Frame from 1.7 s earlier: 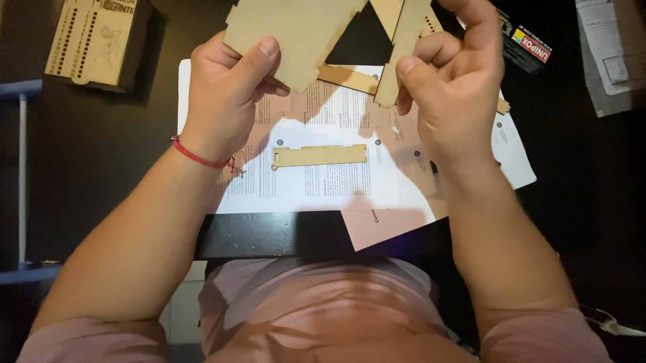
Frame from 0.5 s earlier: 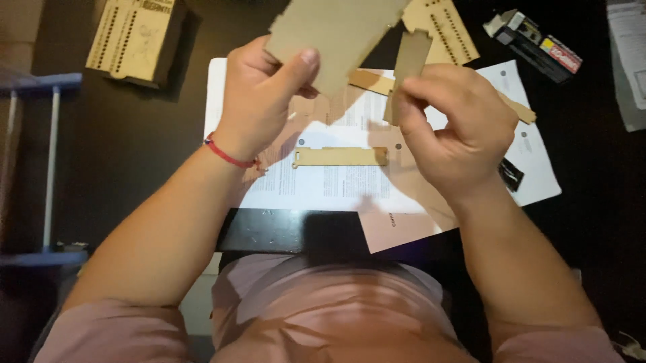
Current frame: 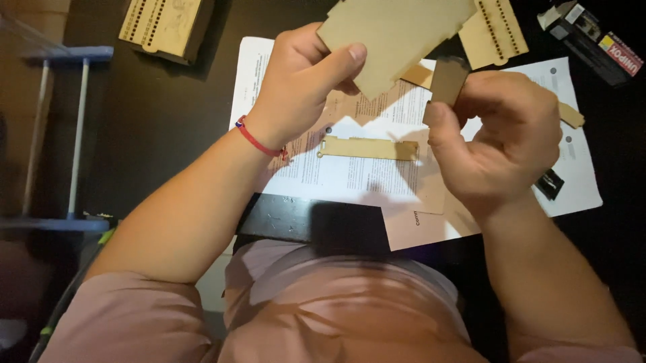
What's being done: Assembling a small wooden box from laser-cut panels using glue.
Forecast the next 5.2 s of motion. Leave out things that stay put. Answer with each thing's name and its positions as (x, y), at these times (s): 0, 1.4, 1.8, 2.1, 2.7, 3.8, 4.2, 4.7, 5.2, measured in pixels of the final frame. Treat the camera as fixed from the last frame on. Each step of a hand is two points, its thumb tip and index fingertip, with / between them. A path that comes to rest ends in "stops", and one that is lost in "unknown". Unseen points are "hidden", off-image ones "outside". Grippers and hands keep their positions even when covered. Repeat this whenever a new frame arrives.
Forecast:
large tabbed wooden panel: (396, 32) (394, 60) (392, 61) (395, 57) (401, 55) (392, 64) (391, 60) (397, 11) (428, 1)
short notched wooden strip: (445, 89) (410, 132) (401, 162) (387, 202) (374, 212) (409, 131) (457, 115) (432, 134) (425, 142)
left hand: (359, 50)/(352, 70) (349, 56)/(321, 74) (346, 58)/(317, 73) (350, 54)/(313, 77) (349, 55)/(315, 71) (346, 58)/(318, 68) (344, 54)/(315, 65) (345, 43)/(339, 80) (347, 71)/(331, 107)
right hand: (436, 103)/(460, 90) (393, 137)/(407, 138) (391, 154)/(399, 168) (377, 196)/(401, 203) (382, 203)/(384, 219) (397, 142)/(403, 140) (430, 116)/(484, 84) (426, 125)/(435, 124) (417, 148)/(434, 148)

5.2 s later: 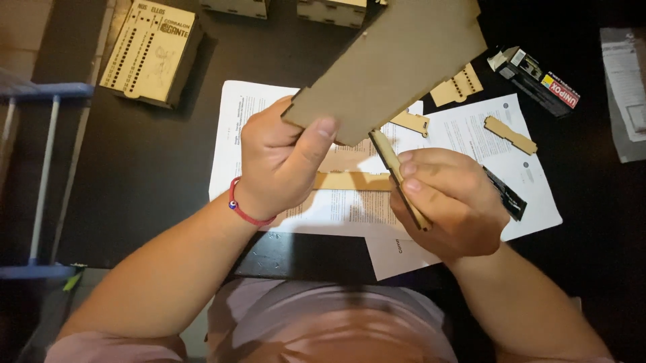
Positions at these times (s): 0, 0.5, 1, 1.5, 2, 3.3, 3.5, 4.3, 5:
large tabbed wooden panel: (392, 63) (387, 68) (382, 70) (378, 69) (373, 73) (364, 59) (367, 55) (363, 48) (386, 62)
short notched wooden strip: (400, 179) (401, 180) (411, 175) (425, 171) (431, 169) (461, 160) (460, 162) (426, 172) (410, 162)
left hand: (325, 121)/(312, 151) (325, 130)/(312, 155) (323, 129)/(310, 161) (317, 129)/(308, 158) (315, 130)/(304, 160) (308, 115)/(305, 149) (312, 108)/(321, 127) (316, 81)/(328, 69) (337, 105)/(338, 125)
right hand: (393, 184)/(408, 186) (391, 189)/(410, 182) (399, 182)/(420, 176) (414, 176)/(435, 172) (415, 172)/(442, 169) (464, 171)/(467, 177) (462, 175)/(466, 184) (414, 172)/(436, 172) (398, 168)/(415, 162)

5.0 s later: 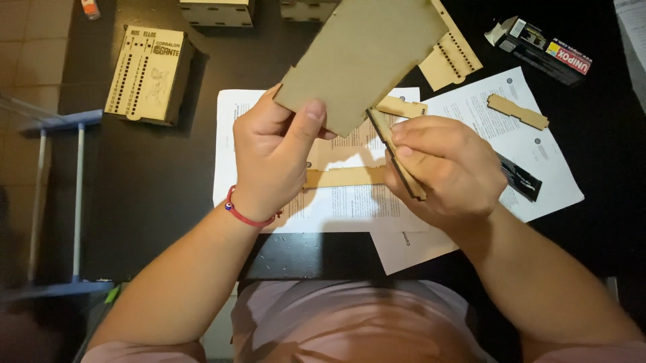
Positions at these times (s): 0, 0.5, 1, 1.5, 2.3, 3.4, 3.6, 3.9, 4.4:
large tabbed wooden panel: (361, 56) (369, 63) (361, 58) (352, 65) (322, 80) (326, 73) (318, 90) (334, 98) (333, 91)
short notched wooden strip: (397, 154) (427, 128) (482, 123) (531, 64) (428, 104) (399, 110) (386, 129) (395, 131) (387, 144)
left hand: (316, 106)/(323, 125) (320, 112)/(326, 140) (311, 102)/(319, 106) (304, 88)/(314, 95) (281, 69)/(276, 84) (289, 73)/(283, 83) (269, 91)/(249, 110) (264, 103)/(248, 123) (286, 90)/(272, 112)
right hand: (385, 162)/(402, 155) (421, 120)/(433, 131) (475, 118)/(487, 114) (530, 71)/(540, 51) (424, 110)/(423, 96) (411, 114)/(408, 104) (402, 134)/(403, 115) (395, 140)/(413, 131) (401, 151)/(408, 147)

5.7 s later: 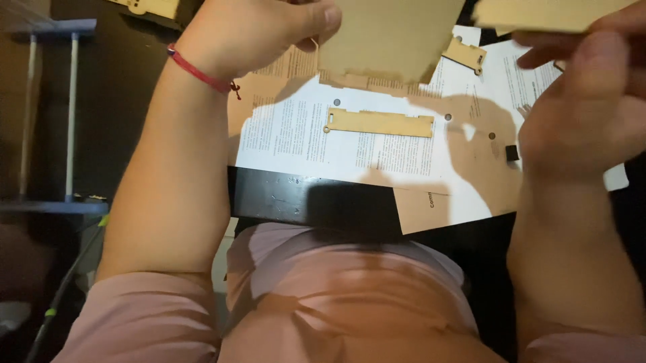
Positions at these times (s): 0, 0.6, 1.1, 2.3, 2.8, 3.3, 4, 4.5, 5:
large tabbed wooden panel: (389, 32) (364, 18) (345, 2) (372, 4) (373, 13) (412, 22) (460, 33) (478, 16) (456, 27)
short notched wooden strip: (545, 14) (441, 52) (458, 28) (451, 101) stops
black glue tube: (569, 156) (569, 156) (569, 156) (569, 156) (558, 146) (595, 141) (524, 183) (543, 162) (603, 135)
left hand: (326, 22)/(314, 31) (304, 8)/(282, 12) outside/(302, 4) outside outside (356, 3)/(330, 32) (393, 24)/(382, 7) (403, 32)/(404, 13) (395, 23)/outside
right hand: (597, 39)/(584, 28) (471, 51)/(451, 61) (473, 44)/(455, 39) (619, 102)/(600, 114) (537, 160)/(565, 122) (570, 147)/(607, 125) (554, 191)/(569, 178) (580, 178)/(620, 167) outside/(645, 106)

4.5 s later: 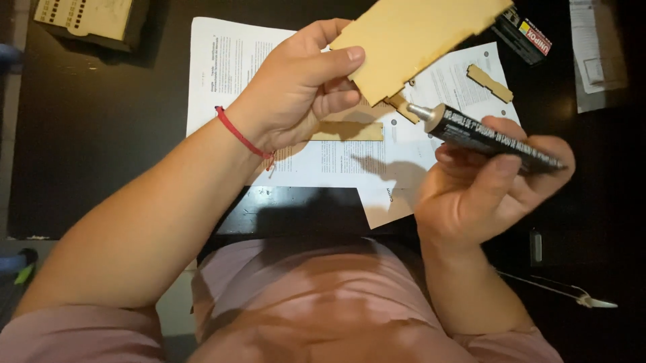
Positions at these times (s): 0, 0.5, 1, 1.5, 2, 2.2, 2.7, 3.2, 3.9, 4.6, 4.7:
large tabbed wooden panel: (416, 38) (400, 47) (395, 57) (407, 62) (410, 63) (410, 64) (411, 64) (412, 66) (408, 55) stops
black glue tube: (490, 140) (521, 121) (441, 175) (420, 158) (416, 163) (416, 165) (421, 166) (415, 167) (496, 139) (489, 140) (500, 136)
left hand: (360, 52)/(355, 36) (353, 44)/(346, 4) (350, 50)/(331, 60) (363, 61)/(339, 55) (364, 63)/(354, 50) (364, 64)/(357, 49) (363, 62)/(337, 61) (365, 64)/(337, 62) (361, 63)/(352, 41) stops
right hand: (507, 155)/(530, 145) (553, 130)/(537, 102) (429, 175)/(442, 154) (407, 157)/(422, 136) (405, 162)/(418, 142) (405, 162)/(417, 144) (406, 166)/(421, 149) (410, 170)/(424, 151) (477, 135)/(492, 116) (476, 135)/(489, 118) (483, 134)/(496, 116)

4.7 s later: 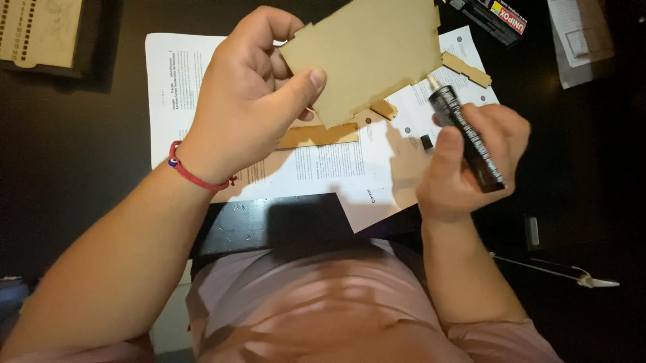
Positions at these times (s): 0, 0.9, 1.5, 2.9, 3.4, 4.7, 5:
large tabbed wooden panel: (365, 57) (340, 59) hidden (265, 99) stops
black glue tube: (466, 135) (447, 135) (345, 101) (352, 107) (373, 102) (371, 103) (378, 101)
left hand: (319, 74)/(305, 49) (281, 49)/(265, 57) (208, 78)/(202, 80) (235, 88)/(252, 98) (234, 89)/(244, 98) (236, 92)/(238, 96) (237, 93)/(238, 102)
right hand: (453, 132)/(466, 112) (437, 131)/(430, 120) (323, 102)/(323, 101) (330, 110)/(330, 104) (354, 104)/(348, 103) (352, 103)/(348, 104) (359, 103)/(354, 103)

